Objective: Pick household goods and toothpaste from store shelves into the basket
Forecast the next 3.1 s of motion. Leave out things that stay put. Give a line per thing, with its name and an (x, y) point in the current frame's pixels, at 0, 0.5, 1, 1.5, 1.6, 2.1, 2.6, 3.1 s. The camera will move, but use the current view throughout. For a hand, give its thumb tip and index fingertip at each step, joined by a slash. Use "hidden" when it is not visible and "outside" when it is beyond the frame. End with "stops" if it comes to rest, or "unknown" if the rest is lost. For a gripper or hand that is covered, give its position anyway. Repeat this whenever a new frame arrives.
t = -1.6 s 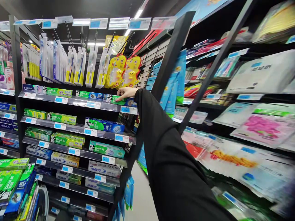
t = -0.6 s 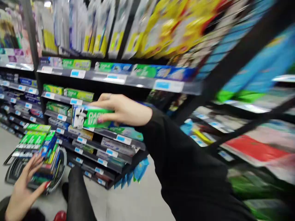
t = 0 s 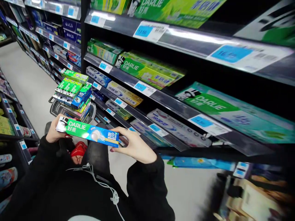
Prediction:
green and blue Darlie toothpaste box: (88, 131) (86, 127) (86, 127) (81, 133) (81, 132) (83, 135) (82, 138) (77, 148)
left hand: (70, 136)/(68, 121) (67, 122)/(67, 118) (67, 121)/(68, 120) (67, 123)/(78, 120) (64, 125)/(75, 119) (76, 142)/(70, 125) (81, 141)/(78, 127) (74, 150)/(77, 139)
right hand: (108, 148)/(107, 132) (106, 131)/(105, 130) (105, 130)/(104, 131) (82, 139)/(90, 128) (86, 140)/(92, 127) (98, 140)/(98, 128) (89, 142)/(89, 131) (88, 148)/(81, 143)

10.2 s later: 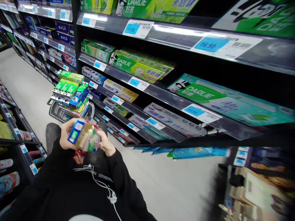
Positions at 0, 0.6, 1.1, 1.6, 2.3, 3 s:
green and blue Darlie toothpaste box: (86, 136) (83, 129) (80, 134) (64, 121) hidden hidden
left hand: (85, 148)/(88, 123) (53, 125)/(67, 106) (60, 133)/(65, 120) (60, 122)/(56, 120) (71, 120)/(68, 118) (78, 120)/(75, 120)
right hand: (96, 144)/(87, 133) (92, 142)/(95, 134) (96, 141)/(94, 132) (93, 136)/(96, 129) (98, 136)/(98, 131) (100, 136)/(99, 132)

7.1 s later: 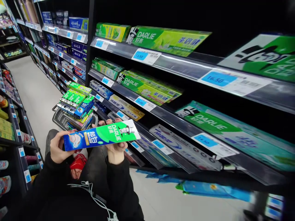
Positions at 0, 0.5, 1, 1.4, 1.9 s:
green and blue Darlie toothpaste box: (101, 136) (93, 130) (87, 128) (87, 137) (79, 152)
left hand: (77, 147)/(70, 133) (73, 142)/(66, 130) (67, 133)/(64, 127) (66, 142)/(63, 128) (77, 149)/(80, 135)
right hand: (119, 143)/(106, 119) (113, 128)/(107, 120) (103, 126)/(102, 123) (99, 150)/(104, 131) (79, 158)/(76, 144)

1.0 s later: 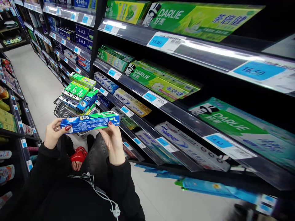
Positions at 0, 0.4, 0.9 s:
green and blue Darlie toothpaste box: (90, 123) (90, 133) (81, 147)
left hand: (69, 127)/(66, 121) (67, 137)/(65, 122) (79, 143)/(81, 129)
right hand: (108, 122)/(106, 119) (103, 147)/(109, 127) (81, 153)/(78, 140)

